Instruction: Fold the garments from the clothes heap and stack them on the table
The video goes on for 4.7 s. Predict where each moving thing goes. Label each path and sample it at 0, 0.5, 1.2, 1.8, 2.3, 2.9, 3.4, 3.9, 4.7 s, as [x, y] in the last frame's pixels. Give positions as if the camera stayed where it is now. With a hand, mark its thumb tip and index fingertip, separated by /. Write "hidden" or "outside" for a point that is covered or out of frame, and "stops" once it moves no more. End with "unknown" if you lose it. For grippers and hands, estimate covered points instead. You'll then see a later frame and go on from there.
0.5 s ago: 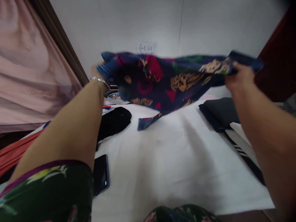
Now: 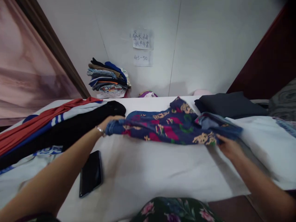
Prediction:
blue patterned shirt with denim trim: [169, 126] [169, 138] [168, 140] [166, 138] [164, 140] [163, 138] [165, 137] [168, 138] [167, 138]
left hand: [126, 125]/[126, 121] [122, 147]/[125, 145] [143, 152]/[147, 147] [137, 153]/[142, 153] [141, 150]/[139, 153] [137, 153]/[137, 151] [129, 147]/[130, 145] [124, 145]/[122, 139] [121, 142]/[119, 142]

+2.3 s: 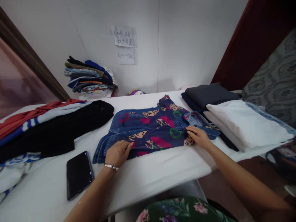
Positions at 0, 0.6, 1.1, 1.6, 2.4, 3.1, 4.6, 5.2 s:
left hand: [132, 144]/[131, 147] [128, 147]/[129, 147] [120, 143]/[120, 141] [114, 142]/[111, 137] [110, 139]/[108, 141] [143, 146]/[141, 135] stops
right hand: [188, 132]/[185, 129] [168, 124]/[169, 127] [168, 126]/[168, 127] [168, 126]/[168, 127] [167, 126]/[168, 127] [167, 125]/[166, 126] [199, 124]/[198, 124] [200, 124]/[199, 121]

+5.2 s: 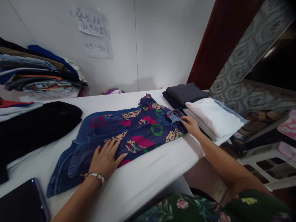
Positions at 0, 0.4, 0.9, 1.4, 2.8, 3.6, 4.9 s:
right hand: [181, 121]/[180, 119] [183, 135]/[176, 130] [180, 130]/[175, 128] [178, 125]/[175, 121] [179, 120]/[178, 115] [183, 121]/[181, 116] [180, 124]/[178, 120]

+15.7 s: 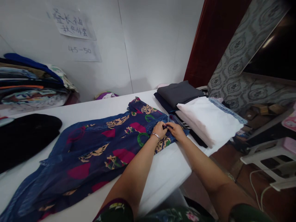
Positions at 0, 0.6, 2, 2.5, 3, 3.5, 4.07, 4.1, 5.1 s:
right hand: [168, 127]/[164, 125] [167, 128]/[165, 126] [168, 128]/[167, 128] [168, 128]/[167, 128] [168, 127]/[167, 128] [168, 127]/[167, 128] [167, 126]/[166, 127] [168, 126]/[166, 126] [177, 125]/[174, 121]

